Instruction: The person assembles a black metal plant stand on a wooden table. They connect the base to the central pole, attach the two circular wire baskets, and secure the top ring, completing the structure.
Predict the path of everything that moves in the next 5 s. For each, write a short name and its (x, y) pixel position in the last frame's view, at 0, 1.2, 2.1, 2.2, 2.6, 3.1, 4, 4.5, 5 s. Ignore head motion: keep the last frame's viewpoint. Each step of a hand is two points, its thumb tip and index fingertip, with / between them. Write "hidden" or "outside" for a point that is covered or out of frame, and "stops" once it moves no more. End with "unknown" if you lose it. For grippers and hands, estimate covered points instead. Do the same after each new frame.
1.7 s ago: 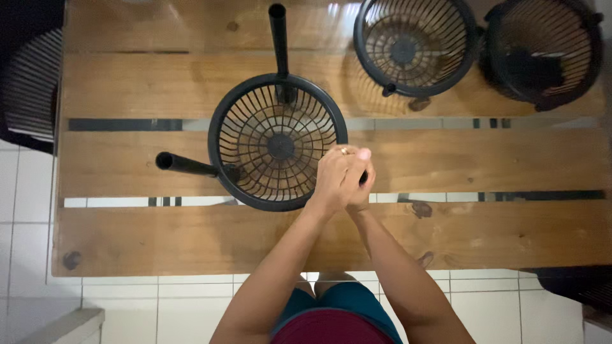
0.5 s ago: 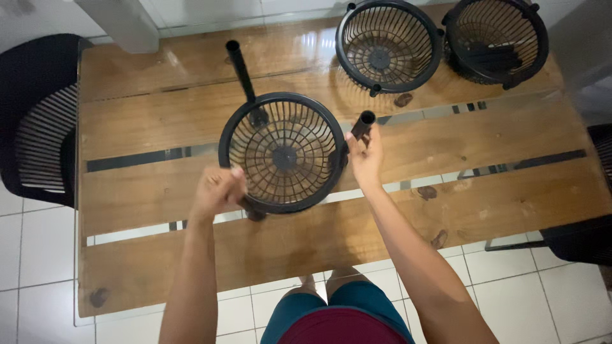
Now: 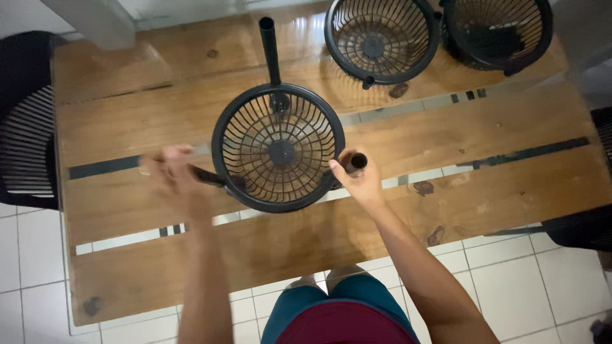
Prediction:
black round slotted basket: (380, 36) (380, 36) (379, 19) (379, 17) (375, 21) (390, 17) (473, 44) (357, 87) (298, 113)
left hand: (187, 145)/(197, 147) (366, 136)/(375, 141) (358, 70)/(325, 72) (358, 64)/(325, 68) (356, 66)/(337, 66) (367, 69)/(344, 65) (386, 107)/(361, 76) (238, 165)/(215, 117) (283, 205)/(226, 173)
right hand: (334, 163)/(344, 159) (345, 174)/(356, 136) (414, 46)/(436, 22) (411, 44)/(434, 20) (408, 49)/(432, 21) (425, 46)/(448, 20) (497, 154)/(486, 125) (398, 185)/(381, 168) (344, 187)/(329, 174)

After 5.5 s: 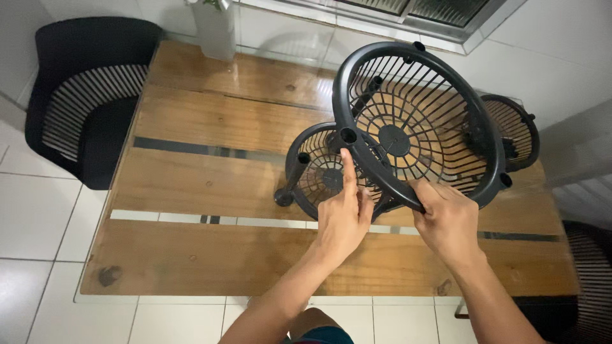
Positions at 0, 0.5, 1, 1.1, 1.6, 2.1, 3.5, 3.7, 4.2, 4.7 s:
black round basket with three upright poles and feet: (331, 174) (331, 174) (331, 174) (331, 174) (341, 179) (340, 180) (327, 166) (309, 141) (298, 133) (284, 153)
black round slotted basket: (408, 133) (406, 132) (402, 132) (398, 133) (382, 136) (381, 136) (390, 130) (396, 118) (399, 137) (388, 171)
left hand: (365, 192)/(337, 151) (334, 193)/(313, 157) (321, 184)/(307, 157) (313, 176)/(303, 155) (322, 171)/(309, 149) (324, 169)/(312, 152) (343, 195)/(335, 176) (348, 198)/(350, 180) (359, 215)/(369, 200) (357, 230)/(361, 218)
right hand: (416, 201)/(411, 186) (412, 197)/(405, 186) (410, 197)/(401, 184) (409, 198)/(399, 184) (395, 198)/(386, 184) (390, 197)/(381, 188) (345, 190)/(365, 138) (374, 203)/(396, 156) (391, 226)/(404, 200) (388, 234)/(390, 219)

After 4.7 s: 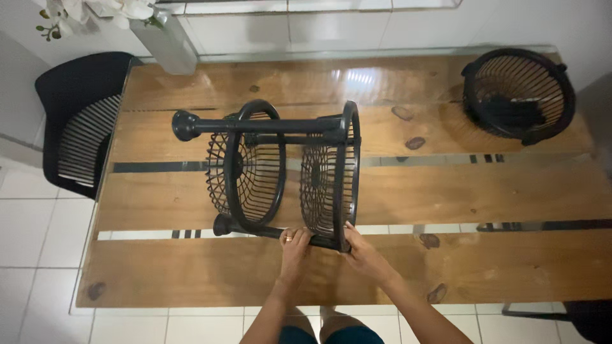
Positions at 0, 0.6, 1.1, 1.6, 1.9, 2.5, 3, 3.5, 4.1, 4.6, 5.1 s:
black round basket with three upright poles and feet: (245, 169) (246, 178) (255, 173) (249, 182) (251, 180) (252, 176) (250, 177) (257, 173) (260, 167) (258, 162) (256, 161)
black round slotted basket: (331, 178) (341, 190) (342, 186) (344, 184) (346, 190) (349, 191) (354, 190) (352, 187) (351, 187) (343, 184) (341, 183)
left hand: (310, 245)/(311, 232) (318, 186)/(312, 167) (331, 170)/(331, 147) (370, 220)/(367, 177) (352, 213)/(340, 169) (345, 181)/(343, 155) (335, 182)/(334, 161) (339, 185)/(339, 164) (350, 184)/(348, 167) (339, 188)/(340, 171) (335, 189)/(336, 169)
right hand: (338, 248)/(335, 232) (339, 252)/(334, 236) (341, 230)/(352, 207) (347, 235)/(357, 214) (349, 233)/(356, 214) (358, 220)/(372, 197) (376, 201)/(384, 180) (373, 201)/(381, 179) (371, 200)/(378, 179) (362, 205)/(370, 182) (367, 200)/(366, 180)

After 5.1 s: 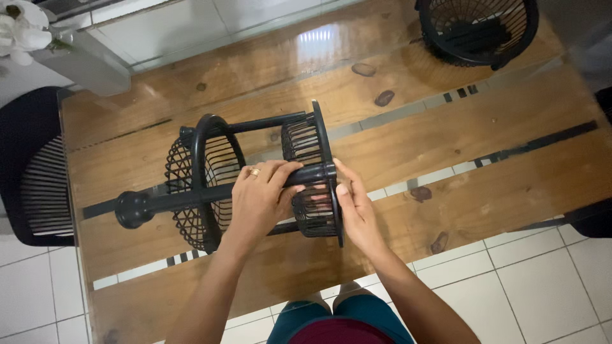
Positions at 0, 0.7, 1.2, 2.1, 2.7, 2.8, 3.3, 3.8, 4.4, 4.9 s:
black round basket with three upright poles and feet: (203, 184) (198, 186) (194, 179) (203, 200) (200, 201) (199, 203) (173, 225) (169, 216) (174, 197) (179, 181)
black round slotted basket: (310, 174) (305, 151) (306, 157) (305, 183) (304, 185) (305, 185) (295, 194) (294, 188) (292, 177) (288, 178)
left hand: (303, 186)/(297, 164) (301, 199)/(287, 180) (300, 240)/(297, 224) (335, 191)/(314, 150) (311, 199)/(287, 157) (305, 196)/(278, 153) (275, 174)/(258, 156) (276, 178)/(258, 152) (285, 181)/(268, 159) (292, 194)/(273, 170)
right hand: (342, 185)/(336, 162) (319, 177)/(319, 152) (322, 237)/(321, 208) (319, 258)/(313, 232) (317, 259)/(313, 237) (318, 259)/(313, 238) (328, 207)/(323, 176) (314, 150)/(305, 137) (316, 159)/(306, 145) (316, 177)/(304, 168)

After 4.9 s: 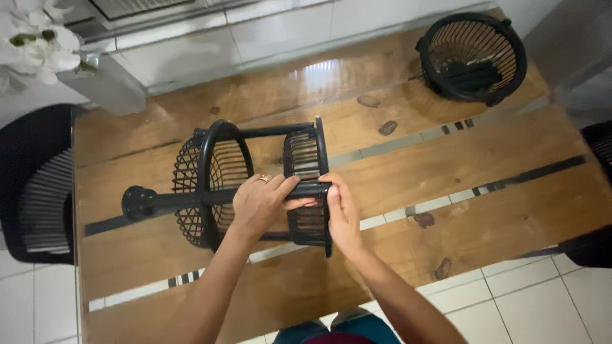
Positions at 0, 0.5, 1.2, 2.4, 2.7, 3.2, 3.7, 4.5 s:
black round basket with three upright poles and feet: (212, 185) (209, 197) (216, 207) (212, 216) (210, 216) (209, 213) (208, 213) (208, 205)
black round slotted basket: (307, 187) (307, 184) (312, 200) (313, 205) (314, 206) (316, 207) (314, 210) (307, 217)
left hand: (312, 201)/(295, 178) (316, 220)/(297, 199) (308, 277)/(305, 260) (307, 179)/(307, 162) (310, 178)/(303, 154) (305, 178)/(300, 160) (308, 184)/(303, 165) (317, 207)/(288, 188)
right hand: (333, 186)/(321, 179) (335, 203)/(335, 181) (340, 210)/(346, 181) (324, 170)/(331, 143) (327, 172)/(331, 146) (331, 181)/(336, 156) (329, 187)/(331, 162) (334, 139)/(308, 136)

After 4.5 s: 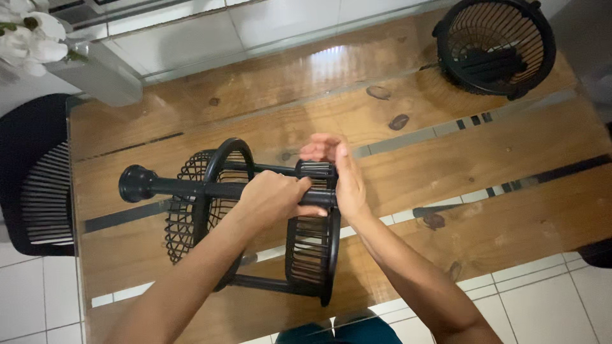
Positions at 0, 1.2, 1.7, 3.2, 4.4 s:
black round basket with three upright poles and feet: (205, 212) (288, 215) (299, 258) (303, 214) (277, 225)
black round slotted basket: (313, 229) (291, 181) (294, 210) (293, 171) (261, 166)
left hand: (323, 215)/(292, 193) (269, 269)/(282, 239) (236, 327)/(244, 303) (249, 207)/(233, 213) (306, 234)/(301, 220)
right hand: (345, 144)/(315, 137) (361, 250)/(325, 243) (318, 311)/(304, 278) (332, 238)/(317, 220) (357, 211)/(343, 187)

